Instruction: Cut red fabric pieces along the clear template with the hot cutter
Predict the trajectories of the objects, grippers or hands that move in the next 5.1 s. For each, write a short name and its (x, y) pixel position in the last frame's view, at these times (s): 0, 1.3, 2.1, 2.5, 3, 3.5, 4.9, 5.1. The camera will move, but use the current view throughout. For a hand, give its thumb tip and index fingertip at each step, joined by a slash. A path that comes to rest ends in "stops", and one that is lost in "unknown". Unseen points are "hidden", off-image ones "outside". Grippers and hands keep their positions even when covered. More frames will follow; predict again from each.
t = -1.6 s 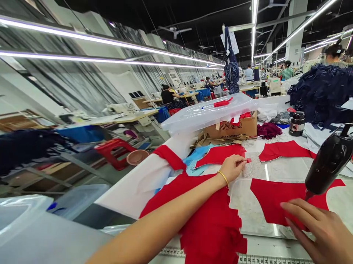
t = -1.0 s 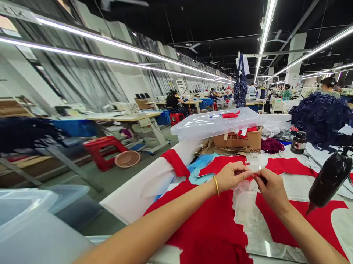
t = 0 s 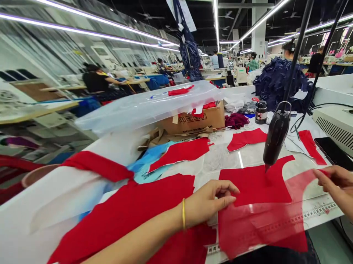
black hot cutter: (276, 138) (276, 138) (269, 135) (311, 118) (319, 117) (318, 117) (350, 154) (346, 154)
sheer red mesh piece: (265, 213) (256, 186) (251, 180) stops
left hand: (238, 200)/(235, 202) (240, 169)/(236, 173) (251, 187)/(259, 180) (279, 188)/(282, 173) (295, 186)/(290, 165) (296, 186)/(291, 166) (289, 232)/(284, 198) (290, 233)/(283, 198)

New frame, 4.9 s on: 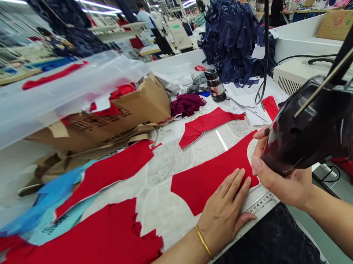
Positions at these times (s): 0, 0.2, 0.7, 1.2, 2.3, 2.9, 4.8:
black hot cutter: (306, 128) (304, 129) (311, 129) (254, 159) (231, 174) (238, 172) (216, 131)
left hand: (259, 218)/(252, 182) (258, 220)/(251, 182) (222, 216)/(232, 188) (176, 228)/(201, 199) (177, 224)/(196, 197) (171, 224)/(192, 196) (164, 232)/(189, 205)
right hand: (249, 162)/(265, 152) (244, 162)/(265, 158) (247, 156)/(260, 144) (171, 209)/(186, 181) (153, 210)/(162, 188) (165, 204)/(182, 179) (136, 168)/(148, 155)

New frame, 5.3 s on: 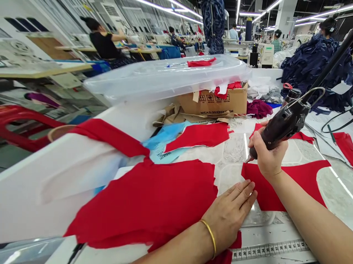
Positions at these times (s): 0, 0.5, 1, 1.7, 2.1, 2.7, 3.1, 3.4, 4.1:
black hot cutter: (312, 145) (300, 142) (288, 139) (298, 152) (301, 160) (315, 164) (302, 130) (301, 130) (337, 132)
left hand: (240, 210)/(256, 194) (241, 211)/(257, 194) (242, 210)/(257, 195) (252, 222)/(262, 210) (252, 225)/(263, 213) (246, 222)/(262, 211) (239, 212)/(257, 197) (238, 214)/(256, 197) (236, 212)/(256, 196)

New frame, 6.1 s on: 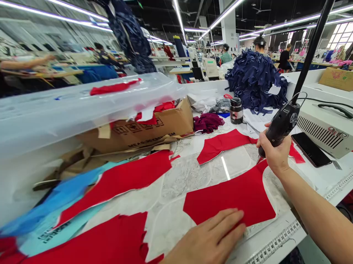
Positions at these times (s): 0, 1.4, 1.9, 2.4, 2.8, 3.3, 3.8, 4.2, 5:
black hot cutter: (280, 128) hidden (295, 129) (260, 134) stops
red fabric panel: (232, 198) (232, 198) (232, 198) (235, 204) (202, 253) outside outside outside hidden
sheer red mesh piece: (232, 198) (232, 198) (232, 198) (235, 204) (202, 253) outside outside outside hidden
left hand: (231, 237)/(249, 217) (256, 199)/(265, 184) (245, 185)/(254, 178) (209, 205)/(196, 215) outside outside unknown

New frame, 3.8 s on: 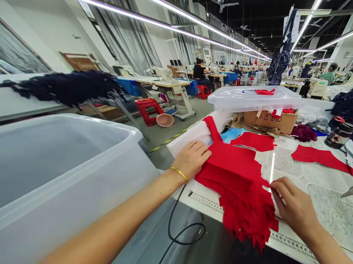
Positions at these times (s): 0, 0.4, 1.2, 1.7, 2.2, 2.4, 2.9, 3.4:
red fabric panel: (319, 157) (319, 157) (315, 153) (322, 158) (322, 189) (318, 190) (327, 191) outside
left hand: (204, 152)/(209, 159) (195, 164)/(210, 160) (298, 163)/(297, 157) (294, 160)/(291, 161) (280, 198)/(274, 197) (276, 206)/(282, 192) (280, 213)/(291, 193) (284, 203)/(290, 191)
right hand: (276, 187)/(270, 190) (296, 211)/(290, 208) (331, 217)/(325, 219) (332, 220)/(328, 224) (345, 224)/(338, 227) outside/(349, 211) outside/(349, 201) outside

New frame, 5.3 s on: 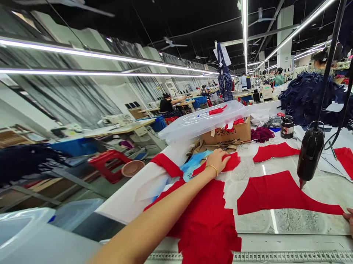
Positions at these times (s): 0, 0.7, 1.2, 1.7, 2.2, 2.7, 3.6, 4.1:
sheer red mesh piece: (223, 163) (227, 161) (246, 173) (261, 179) (269, 174) (265, 191) (274, 192) (279, 196)
left hand: (231, 160)/(230, 155) (240, 151)/(238, 148) (261, 164)/(256, 170) (276, 191)/(270, 175) (232, 169)/(240, 168) (231, 195)/(232, 202) (237, 201)/(246, 203) (254, 213)/(254, 192)

